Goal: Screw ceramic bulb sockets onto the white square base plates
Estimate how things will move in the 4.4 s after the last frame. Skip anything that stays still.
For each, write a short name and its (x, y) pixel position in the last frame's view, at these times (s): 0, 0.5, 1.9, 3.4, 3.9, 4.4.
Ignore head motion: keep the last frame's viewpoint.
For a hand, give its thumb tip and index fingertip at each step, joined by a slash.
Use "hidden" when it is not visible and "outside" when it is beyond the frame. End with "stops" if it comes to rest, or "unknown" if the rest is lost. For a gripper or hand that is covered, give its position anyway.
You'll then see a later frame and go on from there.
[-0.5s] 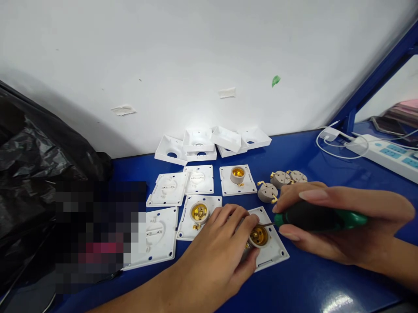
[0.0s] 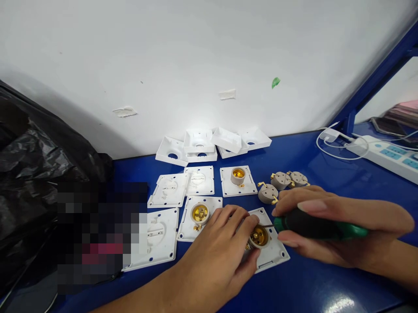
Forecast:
green and black screwdriver: (308, 225) (311, 231) (309, 230) hidden (301, 244) (307, 252)
right hand: (277, 225)/(275, 219) (283, 233)/(277, 229) (276, 238)/(270, 225) unknown

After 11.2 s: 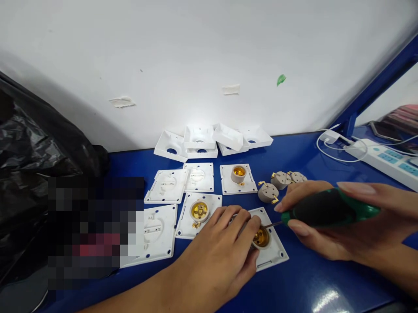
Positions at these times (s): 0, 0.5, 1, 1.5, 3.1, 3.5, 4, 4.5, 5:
green and black screwdriver: (315, 211) (302, 202) (306, 203) (397, 168) (305, 213) (293, 211) (295, 218) (297, 227) (297, 215)
ceramic bulb socket with brass insert: (261, 237) (260, 236) (260, 236) (260, 237) (260, 237) (260, 237) (265, 249) (263, 247) (262, 246)
white square base plate: (267, 243) (267, 243) (267, 243) (267, 243) (267, 243) (267, 243) (269, 254) stops
left hand: (257, 251)/(263, 234) (257, 250)/(266, 231) (255, 251)/(266, 231) (257, 249)/(265, 233) (256, 249)/(267, 231) (257, 249)/(271, 228) (260, 256)/(268, 244) (262, 259)/(268, 249) (260, 258)/(266, 247)
right hand: (280, 219)/(279, 205) (272, 217)/(318, 184) (271, 217)/(339, 181) (351, 168)/outside (279, 229)/(329, 185) (280, 236)/(310, 195) unknown

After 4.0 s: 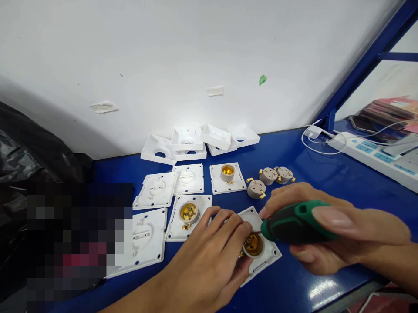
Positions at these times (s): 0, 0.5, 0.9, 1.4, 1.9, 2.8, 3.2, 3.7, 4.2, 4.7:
green and black screwdriver: (269, 211) (271, 218) (271, 207) (267, 206) (273, 220) (269, 239) (270, 224) (304, 150) (270, 168) (269, 167)

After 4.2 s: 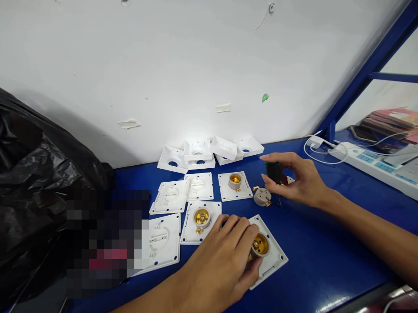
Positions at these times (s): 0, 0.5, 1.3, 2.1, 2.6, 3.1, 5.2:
green and black screwdriver: (275, 176) (274, 175) (305, 175) (281, 175) (279, 178) (287, 194) hidden
ceramic bulb socket with brass insert: (259, 245) (259, 243) (254, 238) (256, 243) (252, 244) (256, 243) (257, 245)
left hand: (258, 256)/(262, 243) (257, 256)/(263, 243) (253, 249)/(256, 238) (256, 259)/(268, 238) (256, 258)/(253, 240) (261, 257)/(259, 243) (261, 257)/(263, 248)
right hand: (263, 177)/(261, 161) (263, 180)/(263, 158) (288, 176)/(320, 146) (276, 164)/(283, 146) (273, 174)/(286, 150) (270, 206)/(298, 173) unknown

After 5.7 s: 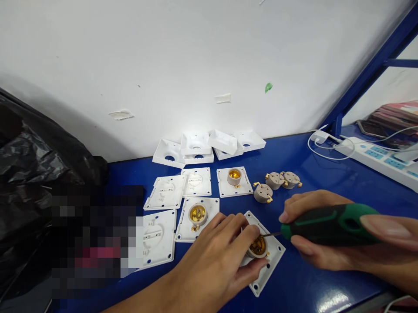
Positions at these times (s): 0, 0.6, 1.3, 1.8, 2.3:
green and black screwdriver: (315, 226) (303, 227) stops
right hand: (299, 239)/(283, 223) (269, 239)/(273, 236) (271, 239)/(270, 233) (276, 244)/(281, 246) (271, 238)/(271, 241)

